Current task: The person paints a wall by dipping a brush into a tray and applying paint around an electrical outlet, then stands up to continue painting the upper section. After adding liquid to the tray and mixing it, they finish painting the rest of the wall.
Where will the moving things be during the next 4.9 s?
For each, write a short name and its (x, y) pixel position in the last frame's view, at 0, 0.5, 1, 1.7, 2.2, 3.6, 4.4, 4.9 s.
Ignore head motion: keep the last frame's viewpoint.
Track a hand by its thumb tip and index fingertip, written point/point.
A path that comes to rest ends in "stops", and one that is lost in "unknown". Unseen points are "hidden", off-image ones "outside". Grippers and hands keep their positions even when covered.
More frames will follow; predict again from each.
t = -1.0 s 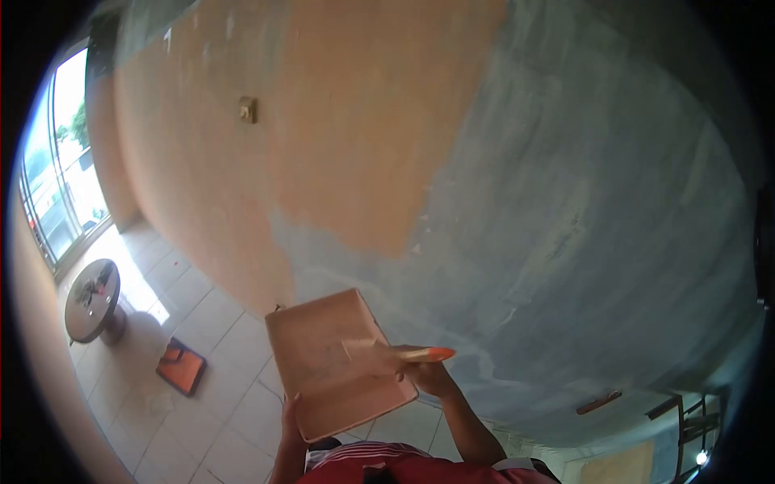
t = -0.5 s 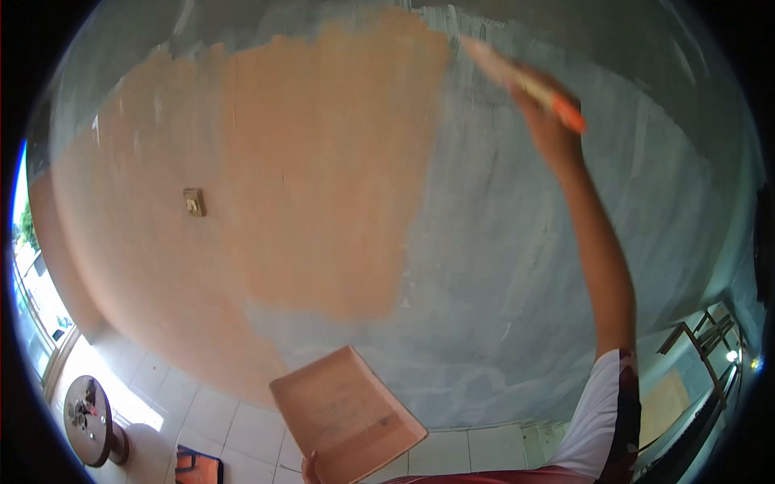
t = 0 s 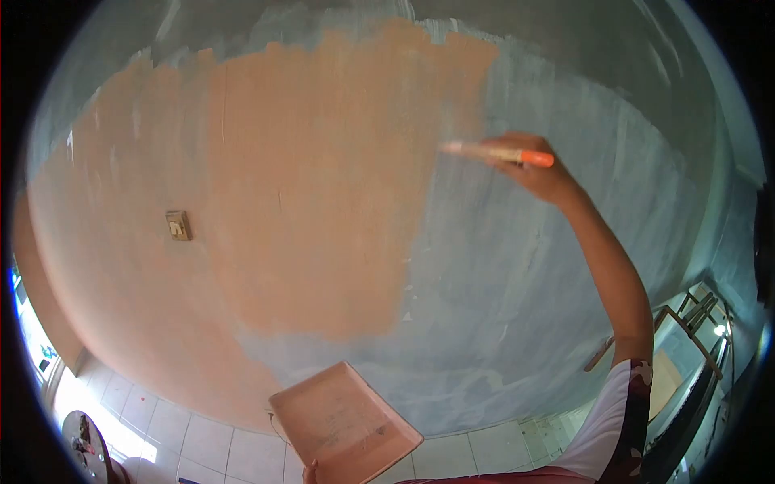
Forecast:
peach-coated paint tray: (344, 427) (341, 425) (333, 427) (318, 433) (319, 436) (381, 431) (415, 428) (397, 422)
paintbrush with orange-tipped handle: (494, 152) (465, 154) (443, 167) (467, 253) (461, 153) (472, 349) (493, 380) (493, 332)
left hand: (306, 444)/(321, 433) (302, 433)/(317, 422) (297, 429)/(310, 416) (293, 455)/(304, 442) (290, 474)/(298, 460) (361, 483)/(361, 469) (392, 477)/(393, 465) (372, 471)/(375, 455)
right hand: (493, 156)/(485, 145) (466, 147)/(457, 134) (443, 160)/(427, 152) (480, 250)/(459, 240) (467, 163)/(457, 140) (468, 356)/(455, 342) (490, 395)/(478, 389) (490, 341)/(483, 337)

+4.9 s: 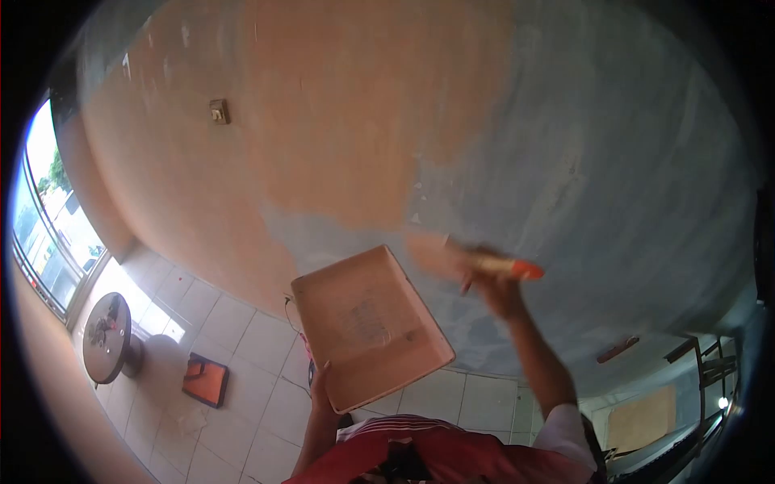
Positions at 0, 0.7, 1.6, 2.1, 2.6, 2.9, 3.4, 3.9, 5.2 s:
peach-coated paint tray: (369, 327) (339, 331) (333, 336) (325, 336) (326, 326) (324, 327) (315, 328) (311, 328) (309, 323)
paintbrush with orange-tipped handle: (472, 260) (468, 137) (434, 132) (495, 39) (500, 146) (474, 180) (483, 135) (449, 175) (467, 178)
left hand: (326, 365)/(339, 353) (303, 367)/(317, 355) (299, 370)/(310, 359) (290, 370)/(304, 360) (288, 357)/(300, 347) (285, 356)/(300, 348) (275, 355)/(291, 347) stops
right hand: (464, 268)/(461, 262) (465, 142)/(450, 123) (435, 134)/(428, 121) (486, 48)/(483, 29) (512, 149)/(491, 131) (480, 193)/(471, 173) (480, 158)/(468, 130) (450, 181)/(440, 162) (466, 188)/(460, 172)

